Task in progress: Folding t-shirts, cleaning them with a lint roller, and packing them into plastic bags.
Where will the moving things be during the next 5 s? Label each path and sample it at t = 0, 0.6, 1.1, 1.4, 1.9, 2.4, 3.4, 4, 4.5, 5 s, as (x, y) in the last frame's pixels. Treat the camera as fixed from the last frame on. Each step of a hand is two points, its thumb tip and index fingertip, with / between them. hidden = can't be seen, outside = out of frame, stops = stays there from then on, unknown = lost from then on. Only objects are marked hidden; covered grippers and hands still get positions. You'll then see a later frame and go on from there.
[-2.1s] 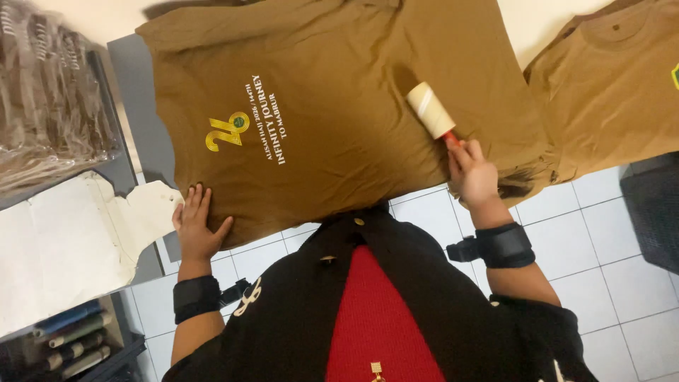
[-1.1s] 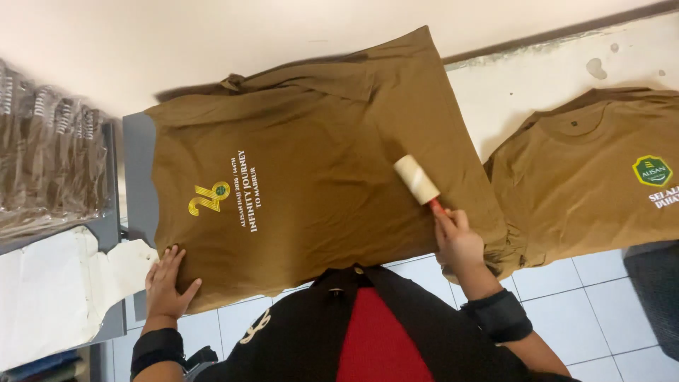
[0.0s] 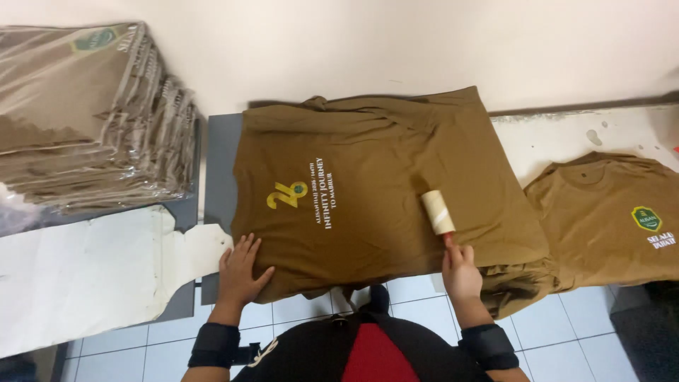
lint roller with red handle: (438, 214) (399, 208) (379, 209) (385, 211) (471, 185) (447, 200) (355, 227) (298, 235) (306, 204) (334, 211)
left hand: (272, 269)/(257, 239) (271, 263)/(256, 234) (270, 262)/(255, 234) (271, 264)/(256, 235) (268, 272)/(257, 241) (274, 286)/(262, 256) (282, 289)/(267, 260) stops
right hand: (443, 255)/(443, 244) (402, 248)/(404, 236) (388, 247)/(387, 235) (400, 249)/(401, 236) (474, 222)/(479, 214) (474, 226)/(477, 221) (386, 250)/(380, 240) (330, 254)/(324, 245) (331, 236)/(325, 225) (361, 242)/(354, 232)

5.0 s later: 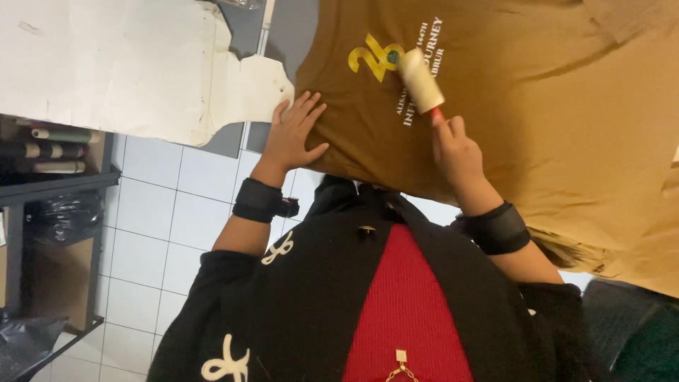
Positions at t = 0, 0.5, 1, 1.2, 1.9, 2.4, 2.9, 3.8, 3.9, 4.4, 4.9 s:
lint roller with red handle: (422, 83) (544, 118) (504, 133) (456, 143) (324, 131) (581, 178) (484, 175) (549, 134) (589, 152) (531, 126) outside
left hand: (326, 145)/(323, 105) (304, 146)/(302, 103) (290, 131)/(288, 86) (288, 125)/(284, 78) (306, 127)/(298, 61) (310, 125)/(306, 68) (307, 133)/(303, 77) (310, 134)/(306, 79) (310, 135)/(307, 79) (314, 143)/(315, 87) (326, 132)/(331, 87)
right hand: (435, 135)/(434, 120) (528, 170)/(536, 160) (497, 182)/(505, 171) (461, 188)/(467, 180) (359, 174)/(354, 153) (534, 203)/(551, 192) (470, 218)/(478, 200) (519, 176)/(533, 158) (549, 188)/(564, 176) (507, 173)/(517, 153) outside

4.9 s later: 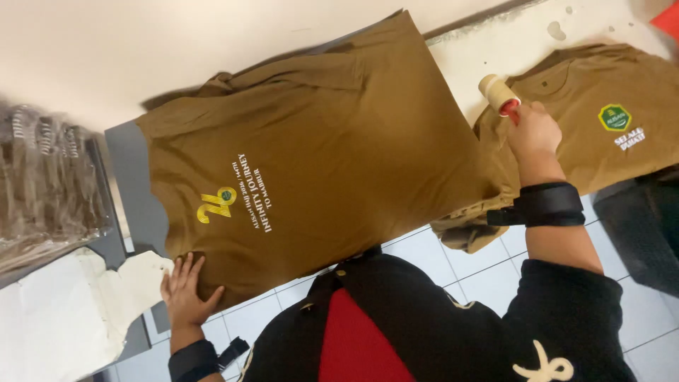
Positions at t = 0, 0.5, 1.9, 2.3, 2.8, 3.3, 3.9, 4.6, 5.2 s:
lint roller with red handle: (500, 95) (497, 87) hidden hidden hidden (458, 159) stops
white cardboard folding template: (53, 318) (53, 318) (103, 359) (91, 345) (199, 271) (307, 199) (306, 215) stops
left hand: (223, 288)/(202, 257) (218, 296)/(199, 269) (196, 371)/(176, 357) outside/(102, 378) (214, 348)/(209, 334) (239, 328)/(197, 307) (214, 307)/(175, 310) (230, 334)/(192, 324) (208, 318)/(192, 308)
right hand: (513, 116)/(517, 115) (510, 74)/(516, 61) unknown

